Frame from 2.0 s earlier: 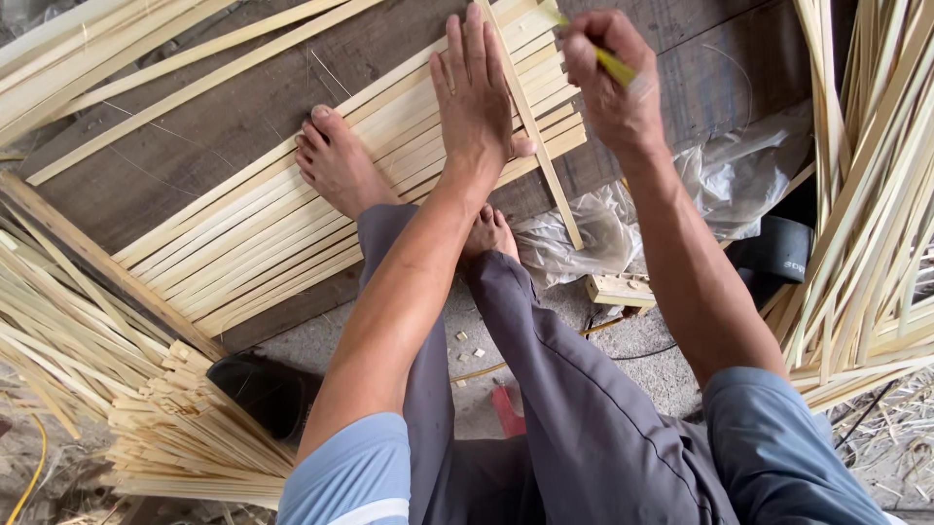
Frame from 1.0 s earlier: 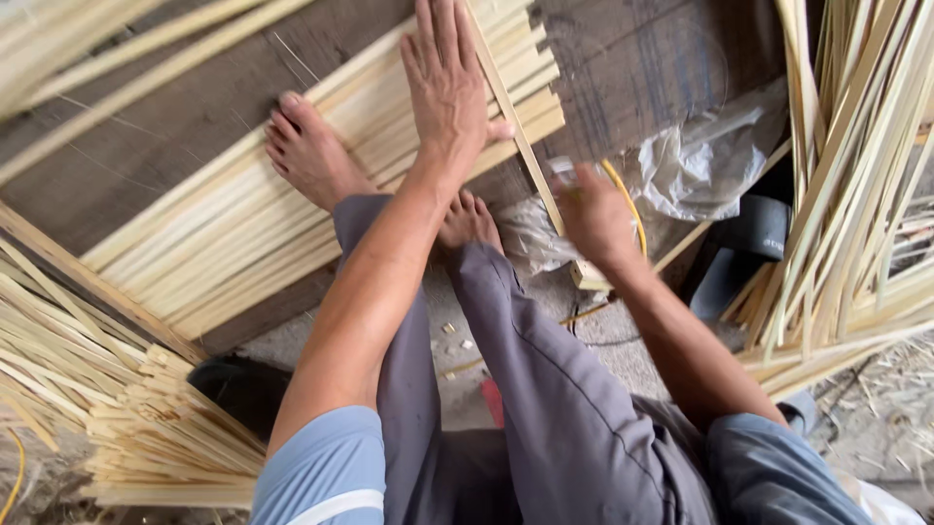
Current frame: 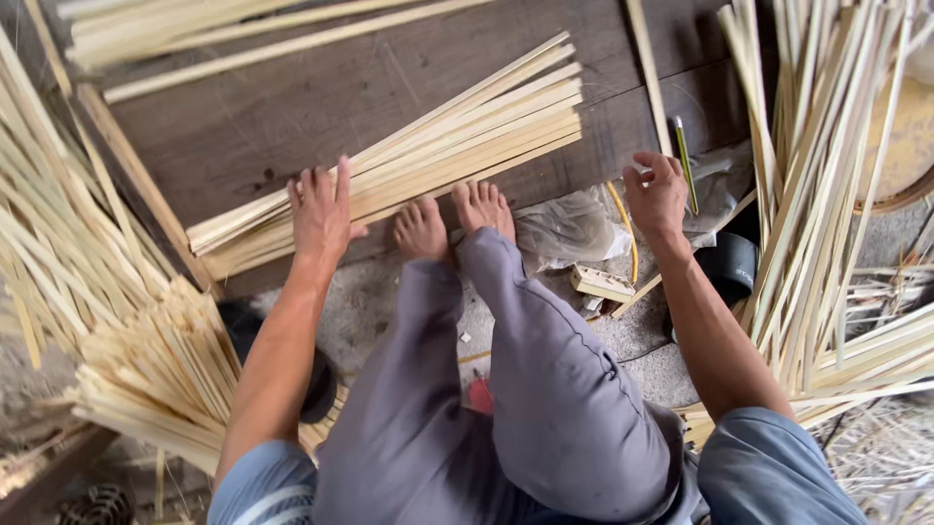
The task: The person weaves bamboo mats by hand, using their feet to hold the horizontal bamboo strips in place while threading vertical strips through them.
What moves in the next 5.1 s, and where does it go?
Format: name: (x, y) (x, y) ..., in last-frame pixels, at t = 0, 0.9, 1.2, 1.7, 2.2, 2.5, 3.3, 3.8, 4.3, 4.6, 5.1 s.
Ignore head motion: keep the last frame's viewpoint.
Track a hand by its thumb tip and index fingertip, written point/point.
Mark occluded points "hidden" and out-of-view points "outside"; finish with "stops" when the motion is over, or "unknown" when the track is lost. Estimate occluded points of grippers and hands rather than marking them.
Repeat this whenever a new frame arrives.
bundle of flat bamboo strips: (391, 168) (307, 326) (234, 382) (153, 446) stops
long bamboo strip: (292, 47) (337, 78) (347, 85) (398, 199) (379, 228) (389, 226) (408, 219) stops
long bamboo strip: (270, 26) (320, 75) (334, 88) (377, 202) (352, 206) (380, 202) (406, 212) stops
loose bunch of long bamboo strips: (190, 20) (190, 20) (190, 20) (190, 20) (190, 20) (190, 20) outside (272, 31) stops
pale bamboo strip: hidden hidden hidden hidden hidden hidden hidden (362, 152) (378, 203) (368, 212) (368, 212)
long bamboo strip: hidden hidden hidden hidden hidden hidden hidden (140, 216) (140, 216) (280, 196) (335, 192)
left hand: (367, 237)/(342, 165) (373, 301)/(362, 293) (291, 477)/(263, 477) (309, 287)/(267, 285) (333, 226)/(266, 244) (344, 232)/(269, 250) (349, 233)/(278, 245) (339, 229)/(262, 248) (344, 229)/(269, 237) (331, 223)/(270, 241) (325, 221)/(259, 242)

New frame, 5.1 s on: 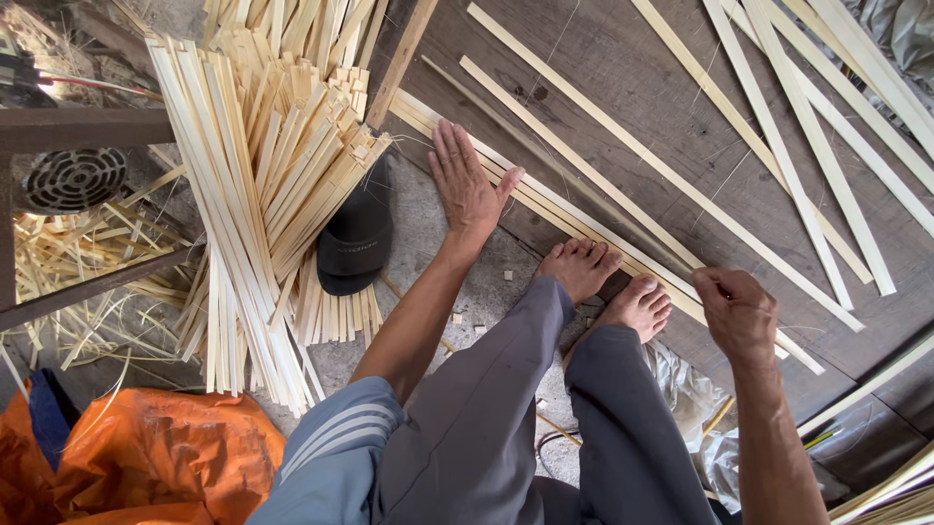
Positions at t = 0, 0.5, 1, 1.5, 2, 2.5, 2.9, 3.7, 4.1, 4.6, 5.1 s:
long bamboo strip: (598, 190) (605, 218) stops
long bamboo strip: (664, 171) (664, 171) (664, 171) (660, 173) (634, 199) (623, 200) stops
long bamboo strip: (744, 131) (744, 131) (744, 131) (744, 131) (744, 131) (784, 128) (640, 140) (632, 192) stops
pale bamboo strip: (772, 139) (772, 139) (772, 139) (772, 139) (772, 139) (821, 150) (643, 128) (703, 144) (639, 194) (647, 183) (647, 183)
pale bamboo strip: (814, 134) (814, 134) (814, 134) (814, 134) (814, 134) (814, 134) (814, 134) (814, 134) (814, 134) (678, 112) (655, 173)
long bamboo strip: hidden hidden hidden hidden hidden hidden (826, 102) (826, 102) (826, 102) (826, 102) (765, 66)
left hand: (522, 168)/(456, 124) (526, 170)/(464, 123) (526, 166)/(464, 120) (523, 162)/(475, 114) (539, 157)/(498, 107) (528, 164)/(494, 116) (526, 152)/(483, 109) (528, 153)/(505, 109) (528, 157)/(503, 110) (527, 152)/(497, 104) (524, 162)/(498, 114)
right hand: (699, 274)/(702, 275) (701, 266)/(715, 268) (711, 257)/(722, 260) (731, 241)/(754, 239) (714, 243)/(718, 244) (805, 227)/(814, 237) (747, 281)/(759, 288) (776, 254)/(777, 255) (726, 233)/(739, 234) (785, 218)/(793, 226) (791, 157)/(818, 141)

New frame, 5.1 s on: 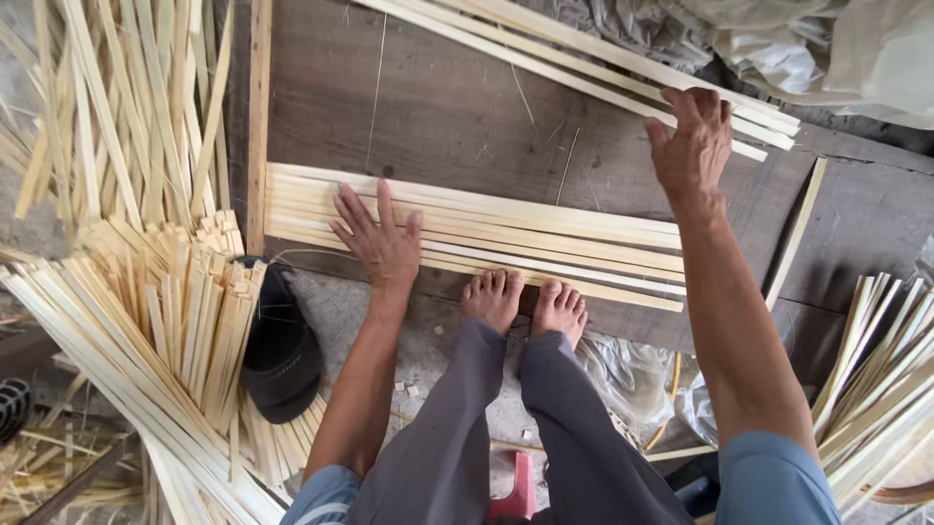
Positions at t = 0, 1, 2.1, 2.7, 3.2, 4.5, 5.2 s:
loose bunch of long bamboo strips: (584, 55) (584, 55) (551, 86) (522, 107) (506, 104) (533, 153) (518, 146)
long bamboo strip: (562, 76) (622, 87) (536, 175) (536, 175) (536, 175) (536, 175) hidden
left hand: (425, 211)/(383, 179) (449, 197)/(412, 163) (455, 181)/(420, 144) (457, 176)/(417, 142) (459, 173)/(420, 136) (455, 165)/(402, 129) (439, 157)/(408, 118)
right hand: (645, 130)/(659, 110) (694, 131)/(706, 132) (699, 159)/(721, 158) (674, 182)/(686, 193) (642, 168)/(655, 171) (631, 164)/(645, 168) (601, 172)/(640, 138)

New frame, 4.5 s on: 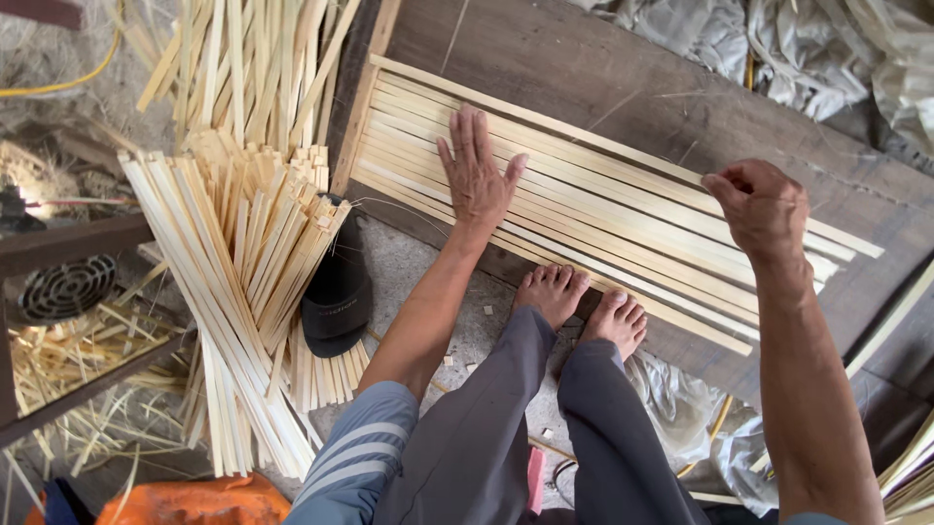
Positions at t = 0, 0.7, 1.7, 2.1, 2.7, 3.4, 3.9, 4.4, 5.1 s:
short bamboo guide strip: (880, 332) (880, 332) (880, 332) (841, 314) (746, 315) (730, 321) (739, 324) stops
loose bunch of long bamboo strips: (613, 157) (585, 145) (572, 143) (555, 139) stops
left hand: (526, 158)/(480, 113) (512, 146)/(488, 102) (487, 131)/(471, 93) (466, 124)/(452, 86) (654, 265)/(718, 222) (668, 271)/(728, 231) (656, 308)/(730, 226) (653, 306)/(720, 224) (655, 307)/(722, 222)
right hand: (711, 185)/(725, 192) (675, 188)/(726, 159) (663, 222)/(701, 201) (753, 377)/(772, 382) (639, 359)/(637, 358) (635, 356)/(621, 364) (636, 346)/(618, 357) (690, 327)/(703, 330) (703, 338)/(710, 345)

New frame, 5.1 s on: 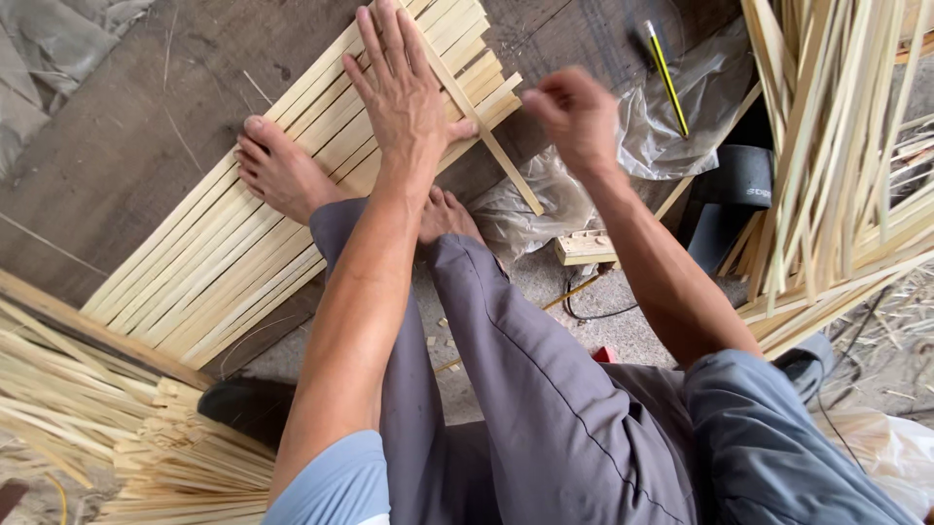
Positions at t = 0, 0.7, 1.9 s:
yellow and black pencil: (665, 79) (517, 55) (539, 165)
left hand: (477, 128)/(392, 10) (477, 128)/outside (484, 138)/(414, 10)
right hand: (540, 95)/(554, 92) (506, 37)/(490, 21) (537, 174)/(542, 173)

